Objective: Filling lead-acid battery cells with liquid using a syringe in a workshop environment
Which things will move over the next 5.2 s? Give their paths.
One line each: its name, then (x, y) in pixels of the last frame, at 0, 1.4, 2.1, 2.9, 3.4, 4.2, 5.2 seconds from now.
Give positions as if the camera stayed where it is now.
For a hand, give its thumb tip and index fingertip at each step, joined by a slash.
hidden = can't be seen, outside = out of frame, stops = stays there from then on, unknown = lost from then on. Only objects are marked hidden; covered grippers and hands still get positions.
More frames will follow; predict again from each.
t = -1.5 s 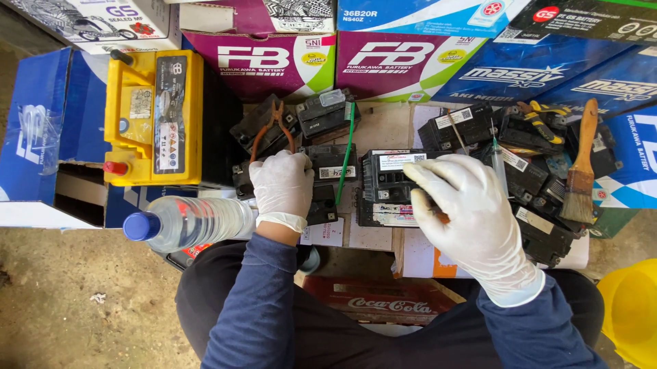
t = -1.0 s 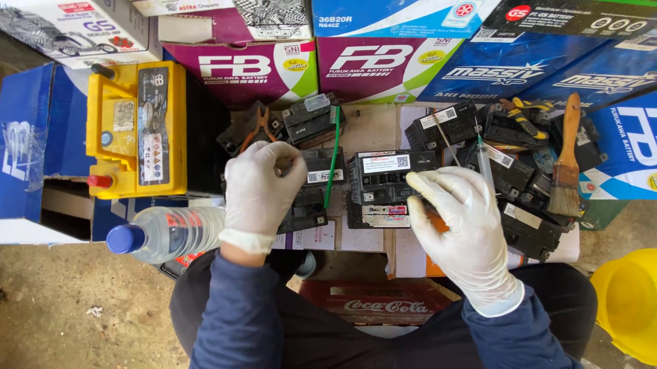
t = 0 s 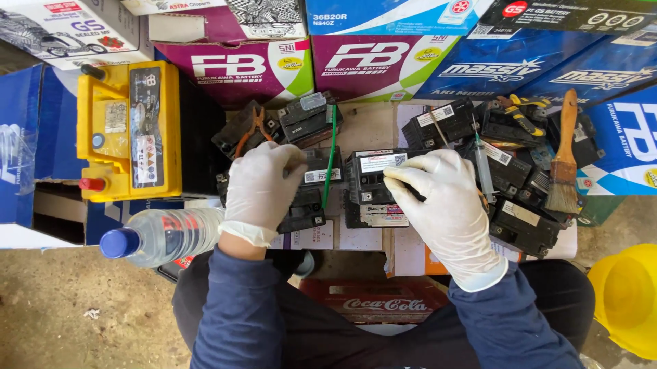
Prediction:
left hand: (302, 169)/(303, 160) (295, 176)/(295, 169) (293, 173)/(290, 172) (298, 174)/(302, 163) (299, 176)/(304, 161) (320, 175)/(326, 143) (370, 168)/(389, 140)
right hand: (389, 178)/(389, 174) (383, 185)/(384, 181) (394, 193)/(382, 179) (408, 199)/(404, 178) (415, 198)/(413, 177) (450, 202)/(451, 179) (417, 187)/(407, 175)

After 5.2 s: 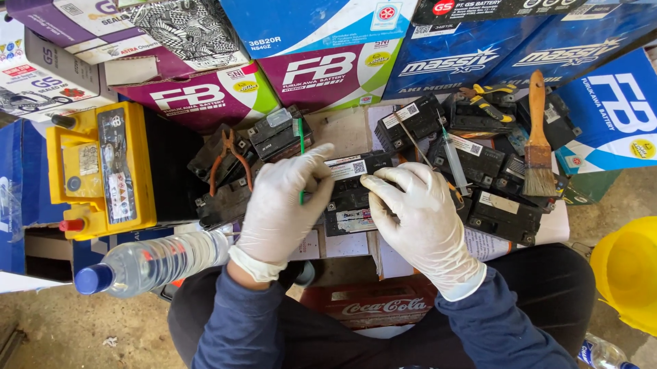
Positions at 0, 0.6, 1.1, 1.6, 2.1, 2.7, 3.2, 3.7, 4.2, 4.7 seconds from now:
left hand: (326, 178)/(337, 149) (270, 193)/(273, 180) (273, 181)/(275, 173) (272, 178)/(273, 171) (270, 178)/(273, 170) (328, 178)/(331, 173) (364, 185)/(366, 186) (353, 186)/(360, 175) (278, 183)/(282, 171) (278, 190)/(282, 180)
right hand: (374, 191)/(362, 181) (368, 199)/(348, 185) (373, 201)/(354, 177) (375, 202)/(351, 187) (401, 208)/(378, 179) (426, 213)/(412, 185) (413, 211)/(399, 184) (395, 196)/(375, 174) (381, 196)/(362, 184) (383, 197)/(366, 183)

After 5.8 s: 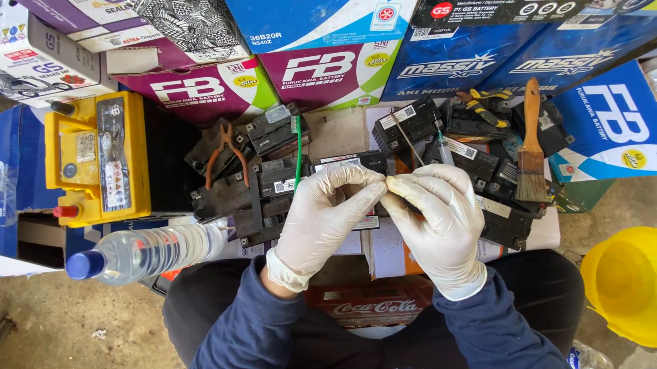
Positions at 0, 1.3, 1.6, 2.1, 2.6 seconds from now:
small black rubber cell cap: (386, 179) (370, 175) stops
left hand: (390, 187)/(388, 184) (282, 184)/(282, 178) (288, 171)/(288, 166) (322, 170)/(321, 165) (329, 168)/(330, 164)
right hand: (384, 182)/(390, 180) (375, 180)/(374, 173) (372, 183)/(372, 176) (369, 184)/(363, 174) (372, 175)/(369, 171)

